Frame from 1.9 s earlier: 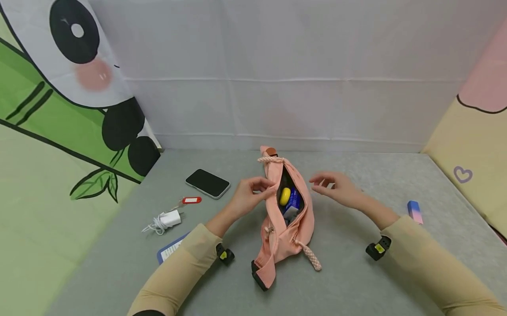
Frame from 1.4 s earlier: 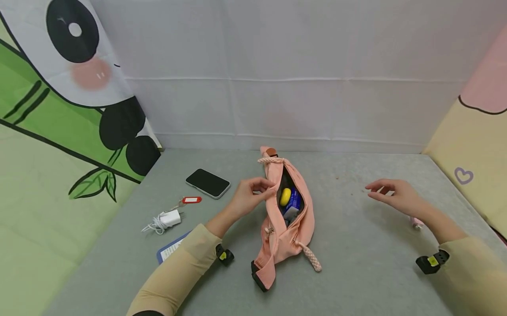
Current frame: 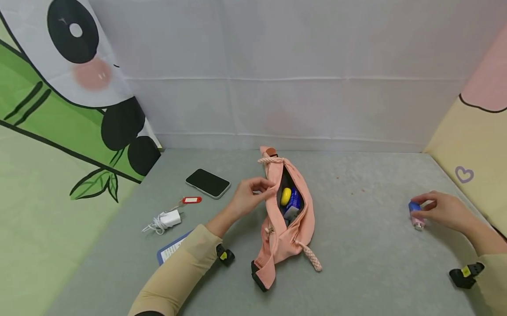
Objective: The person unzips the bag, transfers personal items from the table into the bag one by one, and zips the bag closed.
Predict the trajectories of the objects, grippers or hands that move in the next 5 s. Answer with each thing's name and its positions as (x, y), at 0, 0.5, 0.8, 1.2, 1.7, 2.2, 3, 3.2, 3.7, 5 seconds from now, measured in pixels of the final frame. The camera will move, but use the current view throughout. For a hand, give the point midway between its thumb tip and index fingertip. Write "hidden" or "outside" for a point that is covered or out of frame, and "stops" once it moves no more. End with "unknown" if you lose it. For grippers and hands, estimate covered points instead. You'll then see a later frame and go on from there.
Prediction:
blue and pink lighter: (417, 215) (411, 212) (410, 212) (397, 203) (371, 191) (335, 192) (289, 214) (290, 216) (286, 219) (287, 220)
right hand: (402, 208) (395, 210) (394, 211) (383, 202) (357, 192) (324, 192) (284, 207) (281, 211) (276, 211) (275, 161)

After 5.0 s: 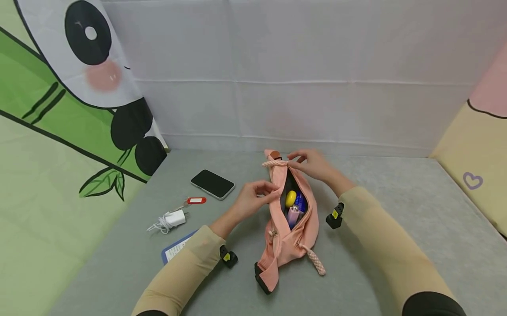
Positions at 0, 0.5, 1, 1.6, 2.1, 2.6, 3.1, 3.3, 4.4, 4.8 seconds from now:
left hand: (272, 192) (272, 192) (270, 193) (271, 193) (267, 177) (274, 158) (280, 161) (281, 161) (276, 155) (277, 156)
right hand: (280, 162) (277, 168) (281, 169) (282, 167) (284, 162) (284, 161) (285, 161) (286, 162) (307, 220) (310, 225)

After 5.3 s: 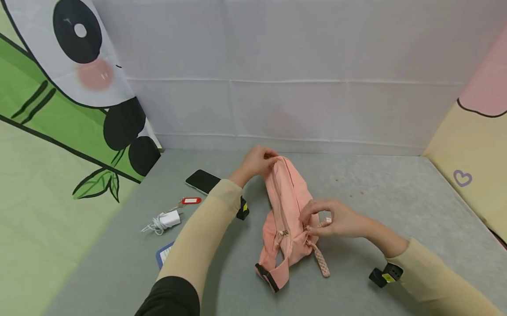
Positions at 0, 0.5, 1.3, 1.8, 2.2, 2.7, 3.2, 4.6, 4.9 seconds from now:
left hand: (272, 158) (271, 160) (266, 166) (275, 196) (285, 213) (291, 223) (290, 222) (293, 215) (285, 202)
right hand: (296, 228) (291, 236) (301, 233) (303, 230) (306, 223) (305, 223) (305, 222) (297, 227) (298, 226)

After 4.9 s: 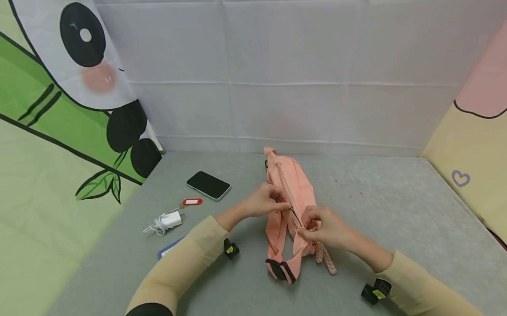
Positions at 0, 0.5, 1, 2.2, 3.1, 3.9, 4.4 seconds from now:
pink waist bag: (292, 211) (293, 210) (294, 209) (298, 204) (301, 202) (300, 202) (302, 196)
left hand: (282, 207) (272, 176) (269, 157) (281, 190) (284, 188) (281, 189) (264, 192)
right hand: (295, 231) (296, 230) (299, 233) (304, 226) (295, 198) (295, 192) (322, 178)

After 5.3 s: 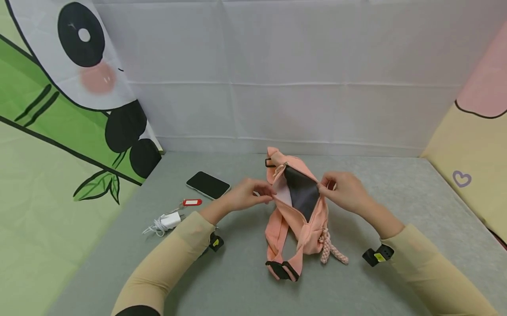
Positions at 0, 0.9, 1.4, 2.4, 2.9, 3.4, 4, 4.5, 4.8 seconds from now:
black-screen smartphone: (208, 185) (208, 185) (207, 186) (208, 188) (211, 187) (209, 187) (204, 189) (216, 178) (233, 174)
left hand: (267, 198) (239, 183) (218, 182) (208, 190) (211, 190) (210, 186) (204, 184) (211, 171) (227, 167)

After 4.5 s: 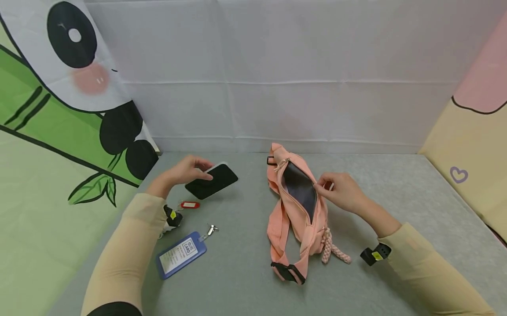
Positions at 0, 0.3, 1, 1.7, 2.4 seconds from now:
black-screen smartphone: (212, 181) (229, 178) (265, 178) (295, 165) (302, 185)
left hand: (207, 174) (223, 170) (258, 170) (285, 160) (293, 179)

